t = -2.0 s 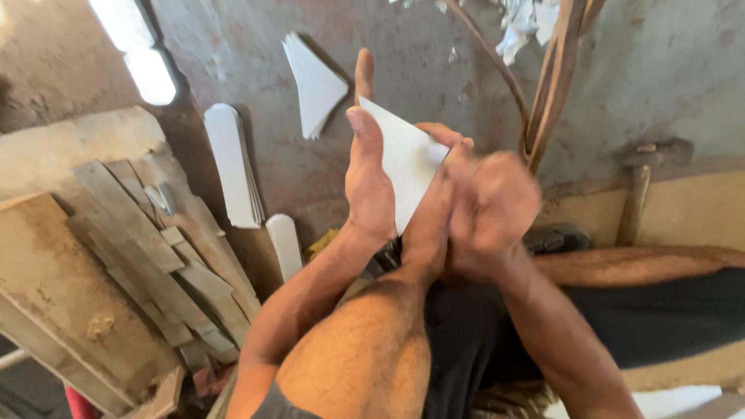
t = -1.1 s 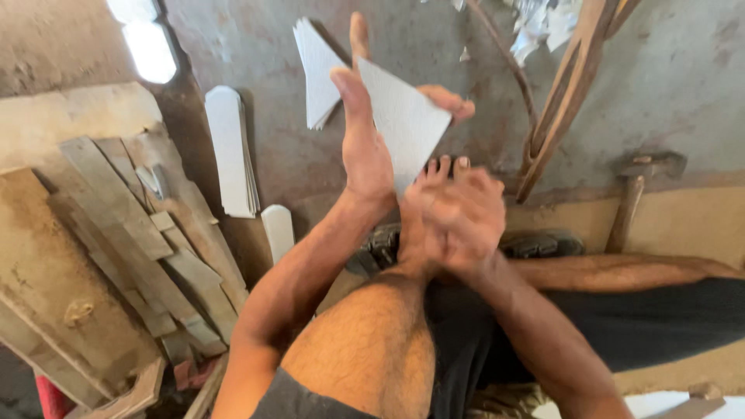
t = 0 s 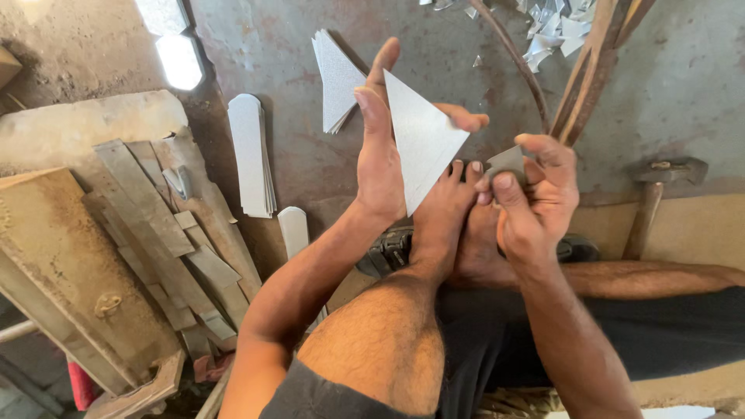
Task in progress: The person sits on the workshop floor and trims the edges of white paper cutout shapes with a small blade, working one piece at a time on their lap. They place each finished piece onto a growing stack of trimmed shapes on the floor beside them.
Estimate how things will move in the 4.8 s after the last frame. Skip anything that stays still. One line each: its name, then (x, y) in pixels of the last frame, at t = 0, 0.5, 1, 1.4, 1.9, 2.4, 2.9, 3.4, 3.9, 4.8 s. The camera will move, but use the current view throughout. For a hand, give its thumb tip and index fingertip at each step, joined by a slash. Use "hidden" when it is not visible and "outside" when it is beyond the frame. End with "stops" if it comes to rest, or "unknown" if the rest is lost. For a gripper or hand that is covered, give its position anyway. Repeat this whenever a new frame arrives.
small grey scraper blade: (504, 163) (436, 213) (423, 243) (412, 266) (445, 243) (475, 223) (500, 206) (491, 196) (495, 190) (476, 155)
white triangular cutout: (421, 136) (415, 250) (406, 250) (406, 249) (403, 249) (400, 243) (449, 92) (431, 87) (429, 74) (415, 80)
white triangular cutout: (338, 80) (338, 80) (338, 80) (338, 80) (338, 80) (338, 80) (338, 80) (338, 80) (338, 80) (386, 129)
left hand: (355, 102)/(400, 46) (422, 223)/(439, 193) (413, 217)/(434, 186) (414, 213)/(434, 186) (410, 216)/(431, 189) (402, 210)/(424, 188) (380, 71)/(327, 6) (449, 109)/(413, 49) (466, 111)/(439, 68) (388, 108)/(385, 56)
right hand: (500, 176)/(519, 145) (460, 212)/(464, 212) (450, 263)/(434, 256) (448, 249)/(428, 247) (448, 246)/(429, 237) (450, 268)/(428, 259) (492, 208)/(501, 196) (483, 201)/(491, 186) (487, 194)/(497, 175) (472, 163)/(485, 142)

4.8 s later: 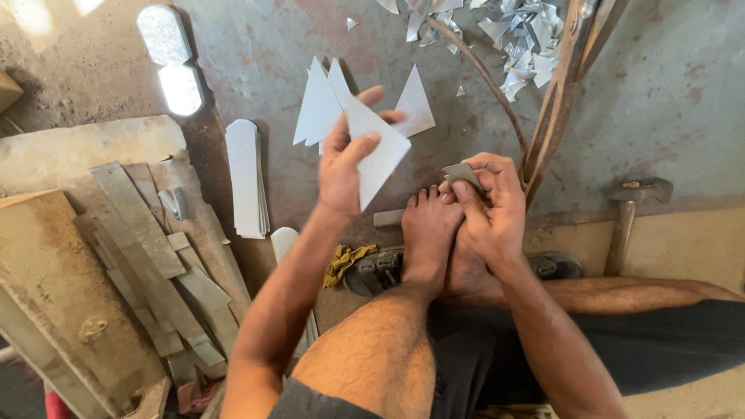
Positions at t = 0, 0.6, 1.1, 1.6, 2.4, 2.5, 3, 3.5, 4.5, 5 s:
small grey scraper blade: (462, 176) (443, 153) (442, 147) (441, 140) (490, 212) (478, 234) (420, 219) (450, 214) (499, 206) (484, 172)
white triangular cutout: (377, 151) (410, 147) (396, 149) (403, 151) (410, 199) (411, 243) (400, 265) (392, 262) (411, 115) (411, 115)
white triangular cutout: (314, 107) (314, 107) (314, 107) (314, 107) (314, 107) (314, 107) (314, 107) (314, 107) (320, 100) (350, 129)
left hand: (379, 132)/(375, 86) (355, 125)/(384, 69) (332, 128)/(359, 68) (330, 118)/(361, 68) (430, 187)/(424, 136) (417, 242)/(435, 192) (400, 244)/(418, 212) (397, 241)/(415, 206) (333, 107)/(307, 68) (368, 118)/(361, 78)
right hand: (458, 183)/(469, 163) (458, 176)/(449, 159) (435, 196)/(429, 169) (451, 171)/(439, 154) (484, 222)/(499, 204) (472, 234)/(481, 223) (443, 242)/(428, 234) (443, 269)/(420, 263) (493, 208)/(503, 193) (475, 180)/(489, 154)

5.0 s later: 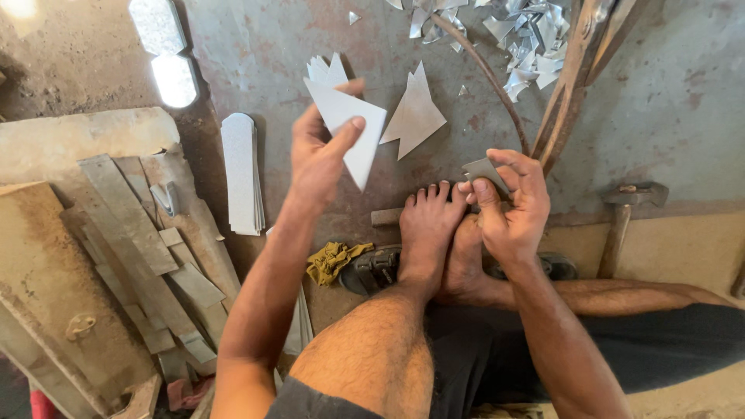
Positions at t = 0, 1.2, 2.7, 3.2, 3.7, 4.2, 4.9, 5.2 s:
small grey scraper blade: (484, 173) (403, 213) hidden (410, 284) (466, 255) (515, 229) (470, 192) (437, 202)
white triangular cutout: (352, 128) (402, 144) (401, 266) (396, 263) (395, 266) (421, 115) stops
white triangular cutout: hidden (333, 105) (333, 105) (333, 105) (333, 105) (339, 96) (403, 156) (411, 170)
left hand: (368, 116)/(362, 74) (332, 117)/(368, 61) (399, 239)/(415, 208) (402, 238)/(419, 205) (393, 240)/(411, 212) (363, 101)/(317, 46) (407, 169)/(419, 112) (373, 135)/(417, 104)
right hand: (475, 182)/(490, 156) (435, 205)/(421, 192) (443, 240)/(428, 240) (438, 269)/(422, 269) (438, 269)/(418, 267) (515, 231)/(524, 221) (464, 197)/(481, 173) (448, 207)/(446, 198)

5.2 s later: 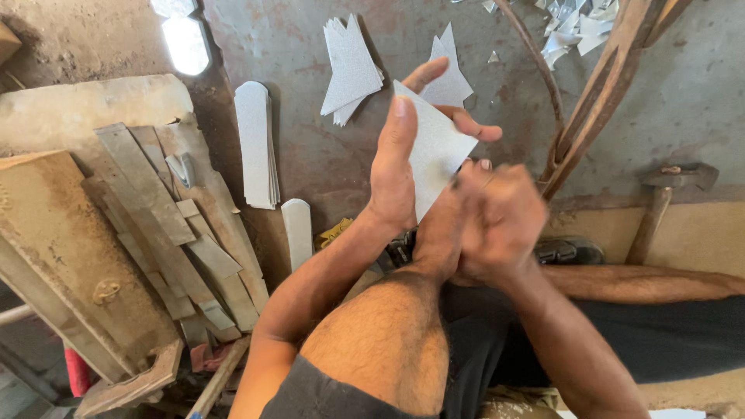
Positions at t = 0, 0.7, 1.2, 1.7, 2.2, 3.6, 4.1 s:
small grey scraper blade: (459, 180) (475, 150) (421, 203) (514, 205) (434, 205) (428, 231) hidden
white triangular cutout: (433, 145) (431, 151) (424, 135) (425, 199) (420, 243) (415, 242) (437, 170)
left hand: (393, 106)/(442, 72) (355, 102)/(384, 51) (349, 104)/(382, 55) (455, 159)/(445, 151) (437, 208)/(441, 160) (419, 210)/(436, 187) (428, 133)/(441, 108)
right hand: (470, 186)/(469, 177) (479, 199)/(482, 178) (441, 221)/(439, 212) (505, 212)/(531, 189) (447, 206)/(453, 197) (468, 234)/(443, 223) (517, 232)/(512, 234)

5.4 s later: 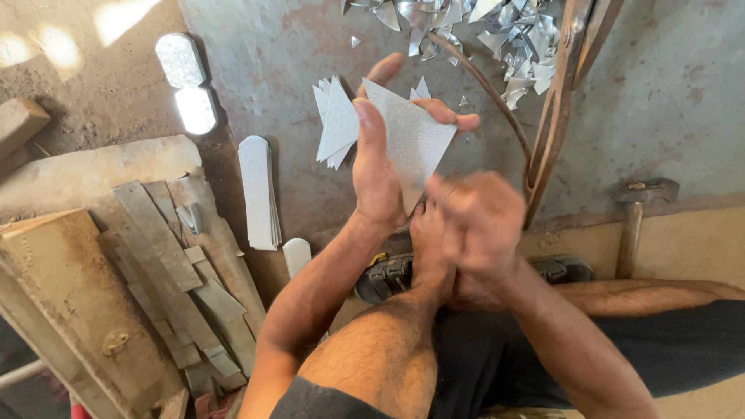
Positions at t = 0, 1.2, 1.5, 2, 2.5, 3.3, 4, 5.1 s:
small grey scraper blade: hidden (416, 193) (475, 190) hidden hidden (507, 191) (496, 199) (454, 141)
white triangular cutout: (410, 140) (406, 135) (425, 221) (436, 194) (443, 183) (423, 154) (421, 132) (421, 132)
white triangular cutout: (338, 121) (338, 121) (338, 121) (338, 121) (338, 121) hidden hidden (407, 155)
left hand: (356, 110)/(400, 70) (350, 105)/(364, 60) (434, 202)/(441, 171) (441, 158)/(458, 124) (446, 141)/(465, 102) (420, 105)/(434, 54) (406, 100)/(381, 52) (395, 130)/(399, 76)
right hand: (456, 195)/(441, 174) (442, 207)/(429, 191) (480, 192)/(487, 180) (476, 193)/(468, 178) (480, 141)/(470, 142) (512, 179)/(517, 180) (503, 191)/(504, 185) (461, 172)/(470, 149)

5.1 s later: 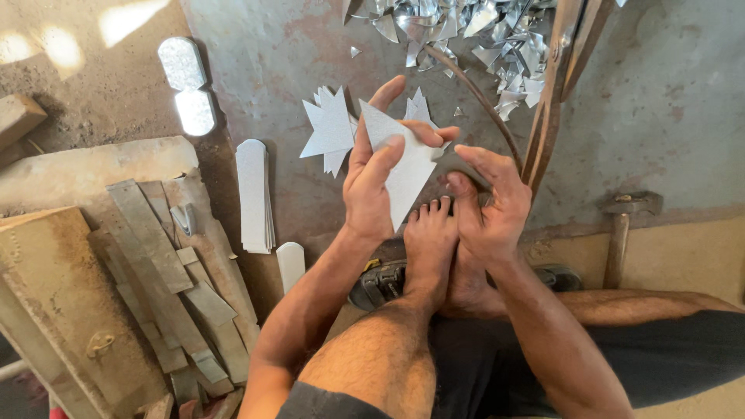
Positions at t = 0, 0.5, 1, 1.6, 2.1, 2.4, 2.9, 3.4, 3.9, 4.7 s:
small grey scraper blade: (448, 149) hidden hidden hidden (496, 213) (430, 249) (454, 246) (476, 244) (497, 241) (482, 218)
white triangular cutout: (402, 161) (387, 145) (396, 143) (389, 132) (409, 194) (404, 274) (392, 278) (402, 276) (412, 124) (412, 124)
white triangular cutout: hidden hidden hidden hidden (330, 128) (330, 128) (330, 128) (330, 128) (335, 111) (335, 129)
left hand: (391, 135)/(396, 85) (334, 124)/(345, 70) (335, 119)/(347, 66) (329, 107)/(348, 62) (421, 155)/(421, 149) (412, 254)/(416, 230) (403, 244)/(417, 218) (400, 247)/(416, 223) (366, 120)/(323, 68) (349, 134)/(328, 102)
right hand: (454, 179)/(463, 157) (430, 202)/(418, 192) (427, 203)/(423, 189) (442, 189)/(432, 176) (490, 219)/(510, 196) (441, 252)/(445, 246) (442, 271)/(427, 251) (440, 267)/(422, 255) (499, 243)/(507, 234) (475, 221)/(483, 208)

